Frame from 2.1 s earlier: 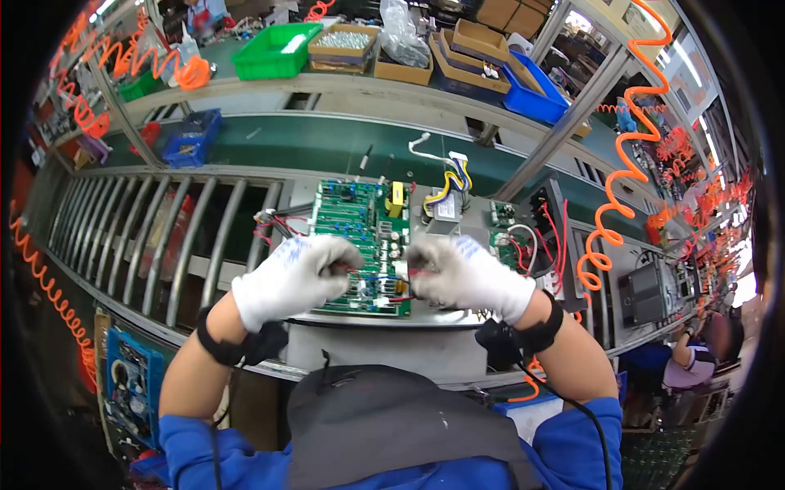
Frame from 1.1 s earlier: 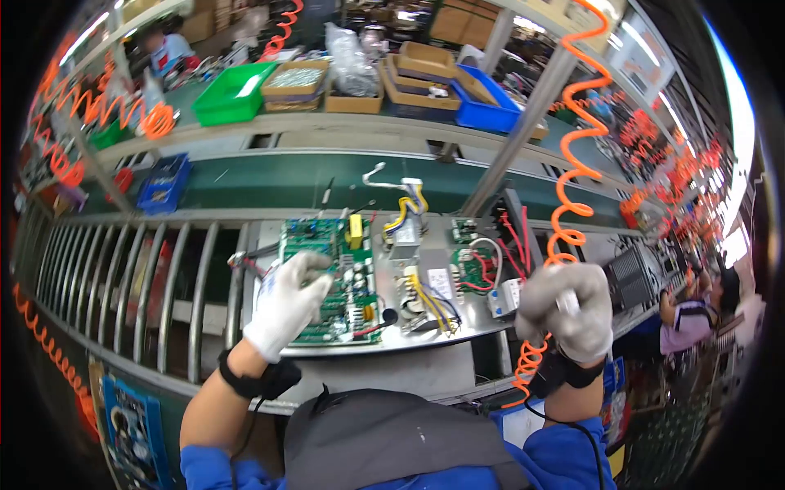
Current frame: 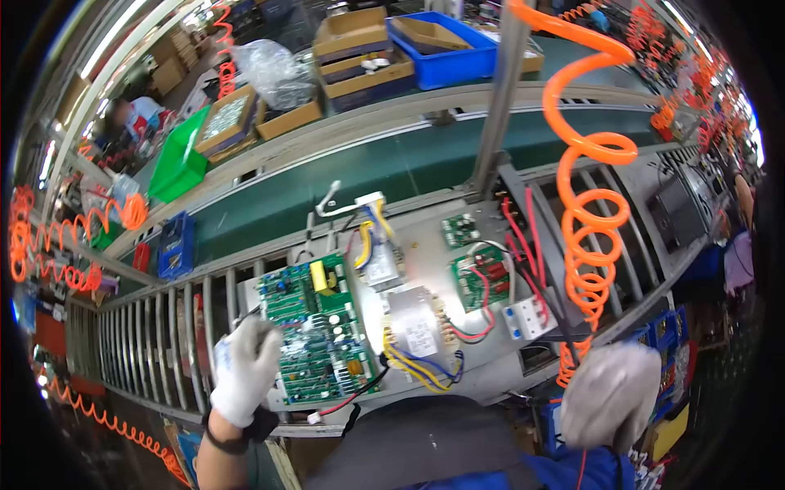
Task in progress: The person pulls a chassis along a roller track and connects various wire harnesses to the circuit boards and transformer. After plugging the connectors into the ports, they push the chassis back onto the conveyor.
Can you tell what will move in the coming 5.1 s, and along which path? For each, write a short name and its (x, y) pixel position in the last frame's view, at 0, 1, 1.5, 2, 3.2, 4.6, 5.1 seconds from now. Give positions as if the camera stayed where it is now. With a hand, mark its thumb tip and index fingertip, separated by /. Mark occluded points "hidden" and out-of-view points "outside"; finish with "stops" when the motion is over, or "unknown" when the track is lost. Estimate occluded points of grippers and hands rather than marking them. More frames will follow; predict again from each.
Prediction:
black-sleeved cable with white plug: (565, 333) (491, 400) (498, 394) (475, 389) (413, 323) (405, 406) (413, 392)
thin red-black twisted wire: hidden (314, 335) (310, 336) (328, 358) (348, 395) (207, 310) (314, 272)
thin blue twisted wire: hidden (359, 332) (367, 328) (367, 325) (372, 323) (365, 331) (365, 331)
left hand: (274, 335)/(274, 335) (275, 334)/(277, 324) (251, 354)/(254, 346) (263, 391)/(267, 382) (328, 408)/(328, 397) (157, 333)/(189, 281) (302, 259)/(315, 247)
right hand: (608, 451)/(577, 442) (369, 303)/(359, 289) (380, 308)/(370, 289) (358, 288)/(349, 273) (344, 316)/(356, 308) (387, 441)/(377, 409) (343, 292)/(328, 235)

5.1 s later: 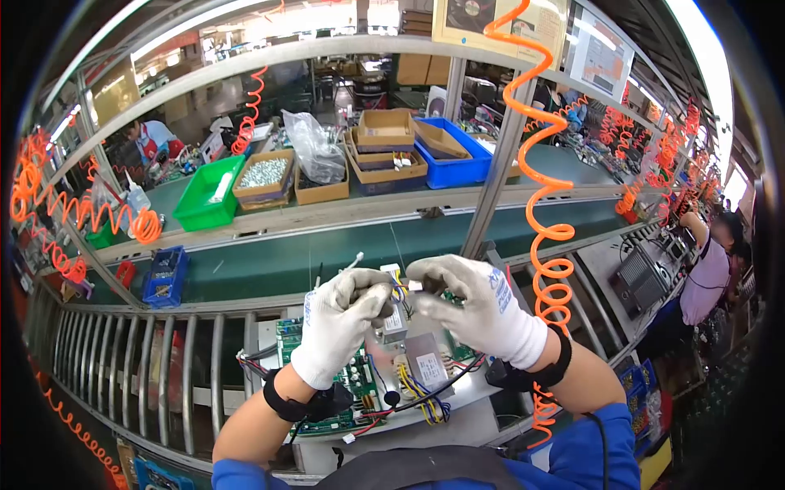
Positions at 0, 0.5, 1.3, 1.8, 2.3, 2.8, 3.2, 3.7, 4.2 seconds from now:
black-sleeved cable with white plug: (444, 387) (443, 386) (443, 392) (443, 392) (443, 392) (443, 392) (443, 392) (497, 307) (448, 354)
thin red-black twisted wire: (395, 294) (424, 281) (413, 309) (407, 320) (408, 323) (406, 319) (409, 312) stops
left hand: (383, 287)/(387, 282) (418, 279)/(414, 285) (377, 321)/(382, 305) (266, 353)/(271, 341) (266, 379)/(269, 371) (270, 385)/(272, 377) (248, 390)/(250, 380) (325, 397)/(331, 382) (304, 392)/(307, 378)
right hand: (419, 304)/(416, 269) (427, 290)/(427, 275) (448, 286)/(447, 281) (442, 294)/(444, 289) (445, 295)/(446, 290) (442, 297)/(445, 293) (485, 356)/(473, 328) (502, 339)/(498, 336) (474, 356)/(442, 341)

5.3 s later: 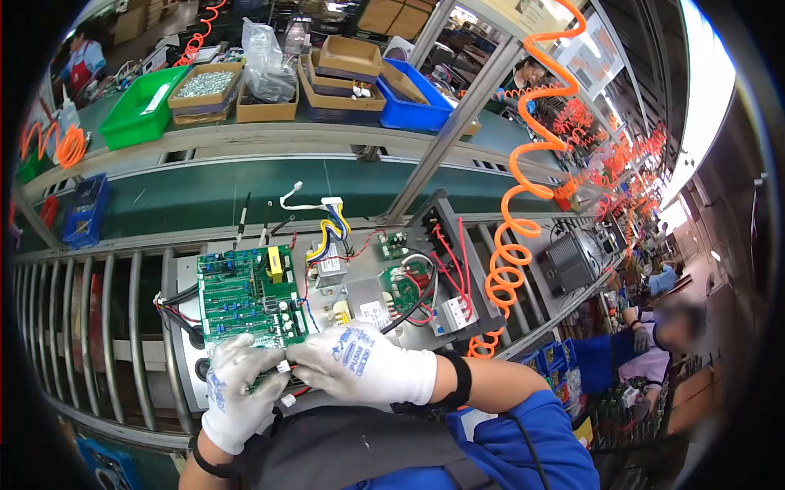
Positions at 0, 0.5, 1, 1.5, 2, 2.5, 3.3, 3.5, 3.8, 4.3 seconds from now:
black-sleeved cable with white plug: (402, 317) (398, 316) (388, 290) (330, 252) (381, 287) (381, 289) (376, 291) stops
left hand: (282, 378)/(280, 360) (269, 374)/(264, 360) (270, 353)/(264, 330) (198, 324)/(192, 296) (195, 336)/(191, 312) (195, 343)/(195, 323) (207, 341)/(207, 323) (207, 347)/(206, 329) (210, 349)/(210, 333) (245, 378)/(230, 339)
right hand: (302, 375)/(297, 359) (303, 365)/(288, 346) (288, 342)/(279, 328) (331, 256)/(318, 238) (313, 337)/(313, 331) (321, 342)/(321, 335) (320, 345)/(313, 337) (313, 347)/(312, 336) (316, 351)/(316, 340) (315, 345)/(307, 335)

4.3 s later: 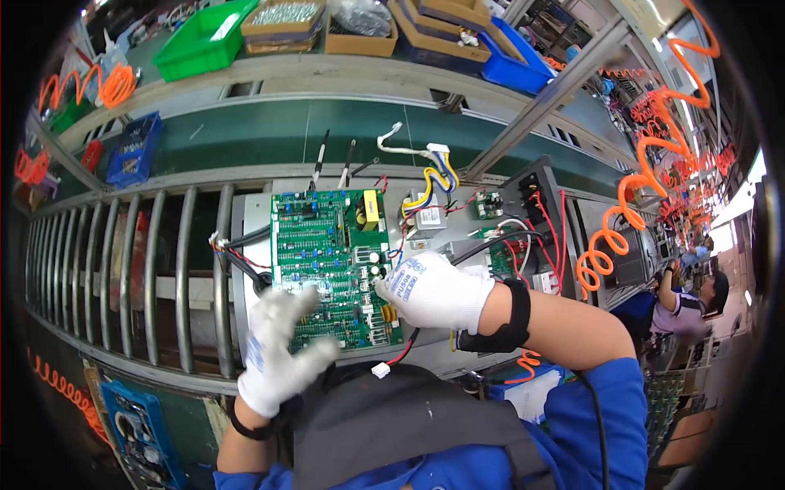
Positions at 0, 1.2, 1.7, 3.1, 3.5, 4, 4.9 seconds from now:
black-sleeved cable with white plug: (476, 250) (501, 232) stops
thin red-black twisted wire: (423, 211) (423, 211) (424, 228) (393, 218) (395, 233) (398, 249) (477, 227)
short red-black lead with white plug: (404, 350) (425, 316) (407, 286) (399, 288) stops
left hand: (326, 340)/(315, 296) (363, 291)/(374, 272) (385, 241)/(407, 229) (380, 216)/(384, 203) (343, 217)/(344, 197) (263, 270)/(267, 250) (392, 229)/(384, 209)
right hand: (403, 305)/(395, 293) (437, 333)/(447, 327) (428, 282)/(434, 273) (397, 218)/(393, 200) (389, 240)/(397, 237) (390, 244)/(400, 239) (563, 200)/(550, 192)

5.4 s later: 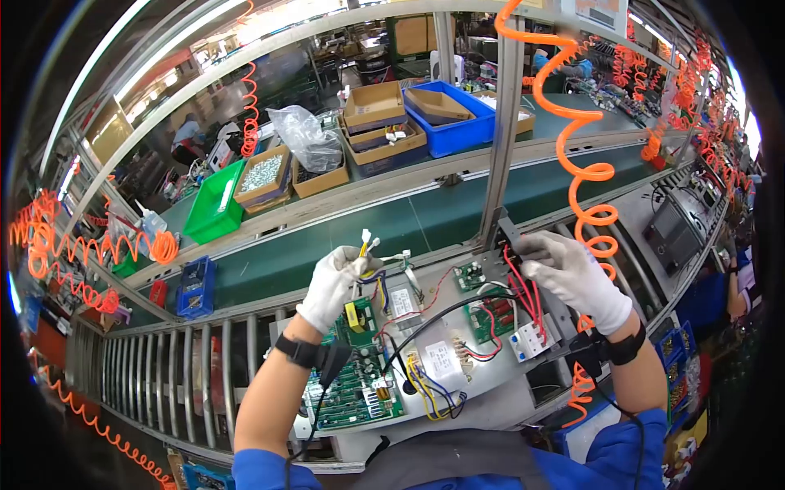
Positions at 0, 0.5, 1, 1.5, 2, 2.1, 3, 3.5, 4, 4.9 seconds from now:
yellow-blue harness with wide white plug: (372, 269) (407, 278) (341, 308) (334, 356) (369, 349) (377, 350) (389, 339) (386, 328) (391, 322) (392, 326)
left hand: (370, 261)/(371, 258) (404, 286)/(417, 278) (345, 315)/(346, 296) (326, 370)/(322, 342) (289, 370)/(282, 349) (284, 381)/(276, 360) (301, 404)/(298, 386) (301, 404)/(303, 389) (304, 405)/(301, 388) (358, 389)/(369, 369)
right hand: (521, 270)/(515, 248) (416, 282)/(399, 253) (353, 316)/(336, 295) (340, 355)/(339, 340) (357, 361)/(372, 353) (371, 358)/(384, 352) (384, 366)/(395, 357) (377, 366)/(391, 356) (386, 366)/(392, 359) (468, 428)/(465, 409)

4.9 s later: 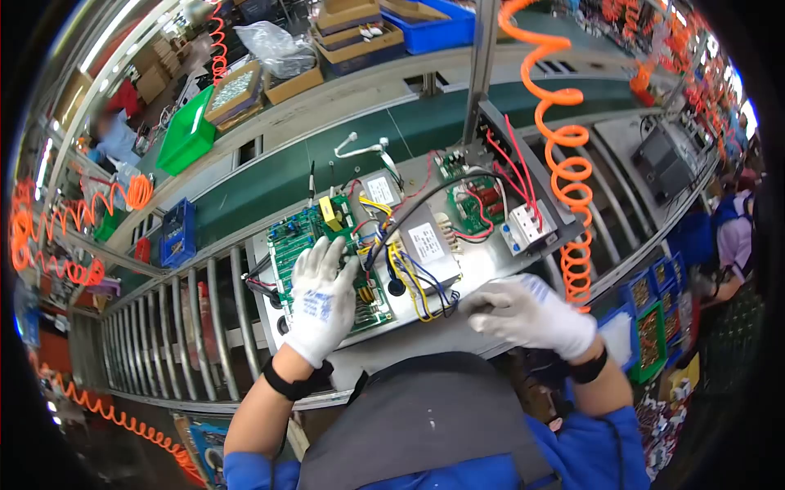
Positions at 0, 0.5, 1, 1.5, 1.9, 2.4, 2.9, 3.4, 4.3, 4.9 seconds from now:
long yellow-blue transformer harness: (418, 284) (418, 313) (364, 325) (377, 316) (371, 285) (399, 270) (404, 274) (405, 254) (394, 278) (394, 278)
white wire harness: (361, 151) (361, 151) (361, 151) (361, 151) (361, 151) (361, 151) (361, 151) (361, 151) (381, 156) (374, 146)
left hand: (342, 290)/(352, 264) (347, 318)/(348, 296) (351, 381)/(353, 383) (358, 369)/(368, 367) (271, 327)/(269, 314) (292, 324)/(278, 305) (297, 326)/(280, 305) (302, 328)/(278, 305) (393, 156)/(374, 159) (371, 135)/(370, 140)
right hand: (470, 323)/(465, 301) (435, 356)/(430, 346) (367, 373)/(372, 375) (363, 376)/(373, 358) (367, 296)/(383, 292) (411, 300)/(413, 296) (396, 306)/(406, 295) (379, 306)/(391, 303) (488, 289)/(478, 279) (464, 235)/(471, 205)

